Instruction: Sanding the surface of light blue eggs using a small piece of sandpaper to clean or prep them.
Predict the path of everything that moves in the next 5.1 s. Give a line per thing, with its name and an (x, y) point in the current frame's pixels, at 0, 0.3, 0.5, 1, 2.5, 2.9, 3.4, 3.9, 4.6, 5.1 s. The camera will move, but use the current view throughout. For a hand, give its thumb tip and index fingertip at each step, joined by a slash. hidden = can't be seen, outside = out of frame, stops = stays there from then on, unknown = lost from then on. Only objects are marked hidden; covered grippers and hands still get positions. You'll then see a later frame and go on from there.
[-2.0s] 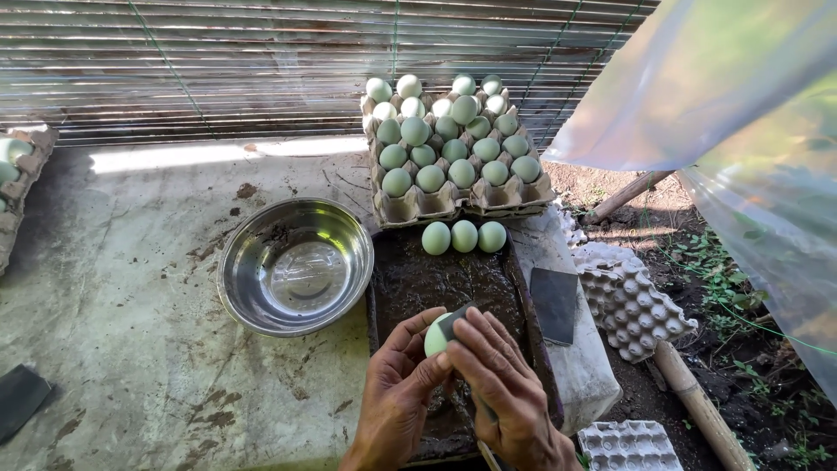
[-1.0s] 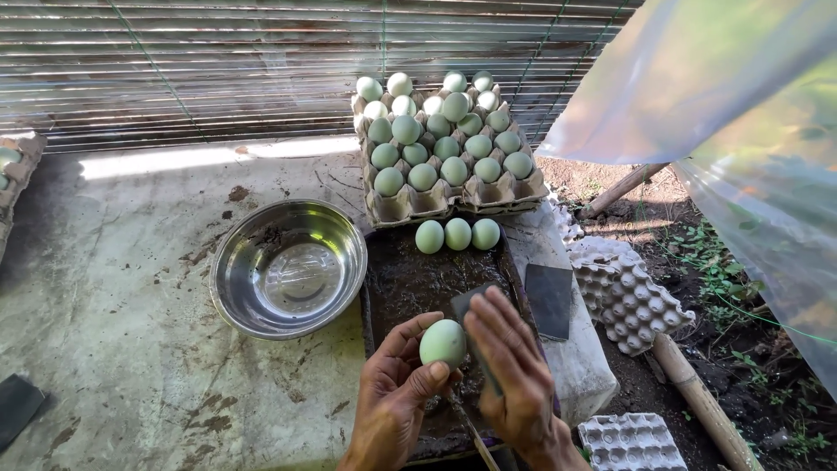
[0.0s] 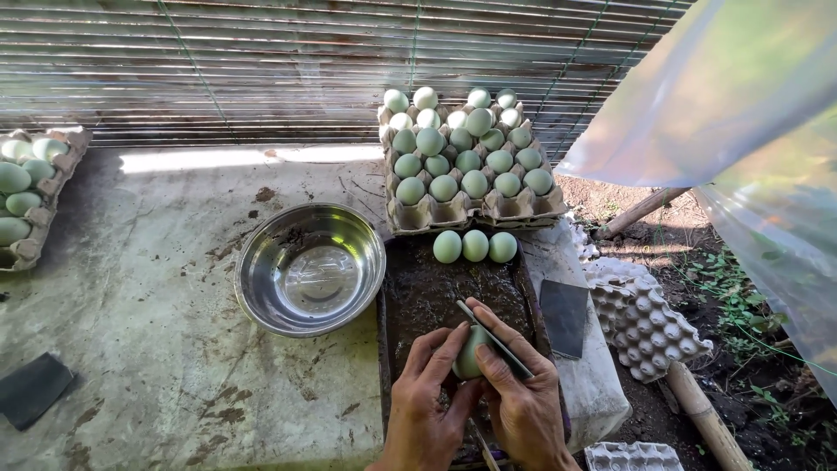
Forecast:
light blue egg: (471, 352) (475, 353) (470, 355) (459, 350) (436, 343) (428, 347) (442, 349) (335, 336) (440, 347) (436, 344)
folded dark gray sandpaper: (494, 340) (498, 339) (489, 344) (527, 330) (507, 338) (508, 340) (507, 341) (499, 340) (459, 355) (467, 340)
left hand: (477, 382)/(464, 322) (486, 385)/(469, 323) (481, 380)/(468, 317) (476, 371)/(453, 316) (447, 358)/(436, 310) (436, 361)/(421, 311) (452, 360)/(444, 319) (346, 344)/(327, 318) (453, 363)/(447, 321) (436, 360)/(435, 316)
right hand: (479, 352)/(474, 308) (480, 352)/(477, 307) (472, 359)/(471, 313) (521, 342)/(515, 299) (503, 347)/(490, 312) (502, 349)/(488, 316) (501, 348)/(487, 316) (491, 350)/(481, 314) (468, 363)/(459, 334) (471, 349)/(459, 314)

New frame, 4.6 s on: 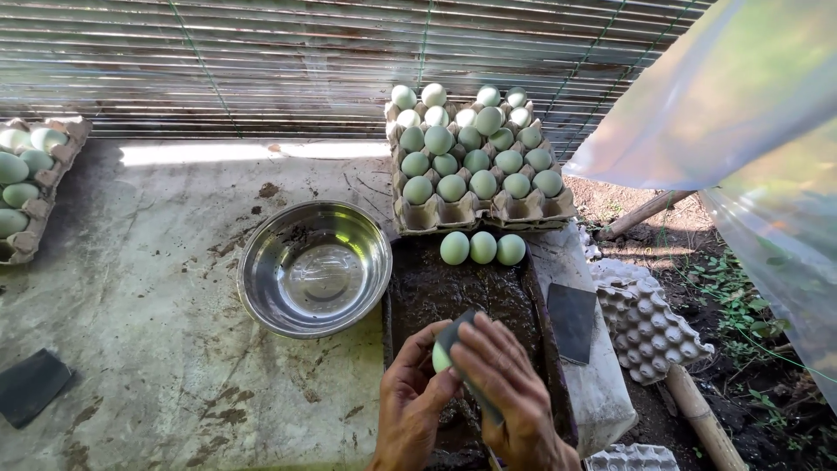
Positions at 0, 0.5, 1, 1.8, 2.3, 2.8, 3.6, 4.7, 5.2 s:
folded dark gray sandpaper: (467, 361) (475, 346) (472, 350) (469, 356) (486, 348) (475, 356) (490, 348) (490, 341) (484, 344)
left hand: (460, 368)/(454, 325) (442, 365)/(442, 319) (444, 361)/(439, 317) (447, 359)/(446, 311) (447, 363)/(448, 316) (458, 367)/(450, 317) (436, 353)/(434, 315) (442, 356)/(442, 321) (445, 365)/(446, 320)
right hand: (475, 369)/(467, 340) (478, 354)/(468, 319) (475, 364)/(466, 331) (477, 364)/(470, 333) (488, 359)/(482, 329) (474, 370)/(467, 337) (491, 365)/(485, 340) (495, 361)/(484, 335) (491, 368)/(480, 339)

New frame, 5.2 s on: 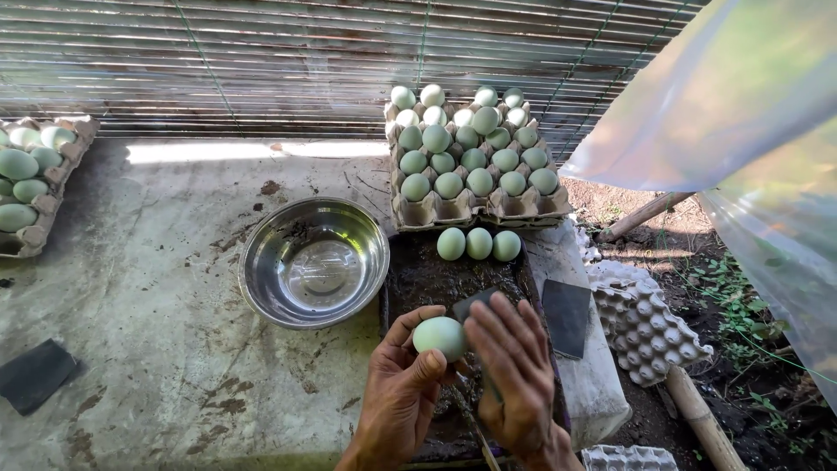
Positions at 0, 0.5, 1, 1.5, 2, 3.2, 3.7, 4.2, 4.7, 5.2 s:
folded dark gray sandpaper: (476, 335) (467, 346) (464, 348) (479, 342) (470, 346) (471, 333) (464, 331) (475, 344) (479, 332) (463, 349)
left hand: (438, 354)/(440, 313) (451, 361)/(450, 314) (446, 355)/(442, 324) (443, 348)/(441, 307) (428, 338)/(431, 323) (433, 352)/(444, 311) (448, 361)/(455, 319) stops
right hand: (484, 358)/(472, 330) (473, 373)/(459, 345) (474, 369)/(461, 346) (483, 354)/(474, 328) (476, 355)/(464, 329) (476, 349)/(463, 324) (481, 360)/(460, 328) (485, 359)/(469, 334) (487, 348)/(473, 318) (473, 358)/(460, 336)

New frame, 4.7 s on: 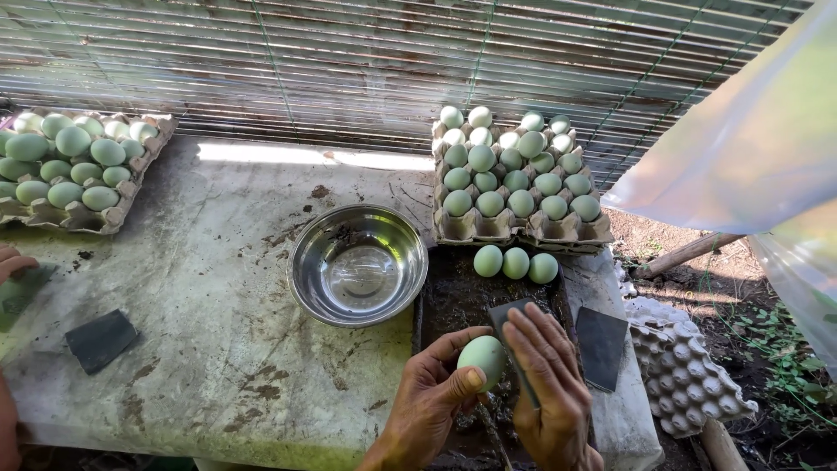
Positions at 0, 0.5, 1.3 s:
folded dark gray sandpaper: (515, 348) (498, 363) (505, 363)
left hand: (481, 368)/(490, 332) (480, 367)/(489, 332) (467, 356)/(481, 331)
right hand: (522, 365)/(511, 333) (507, 373)/(496, 348) (506, 376)/(502, 348)

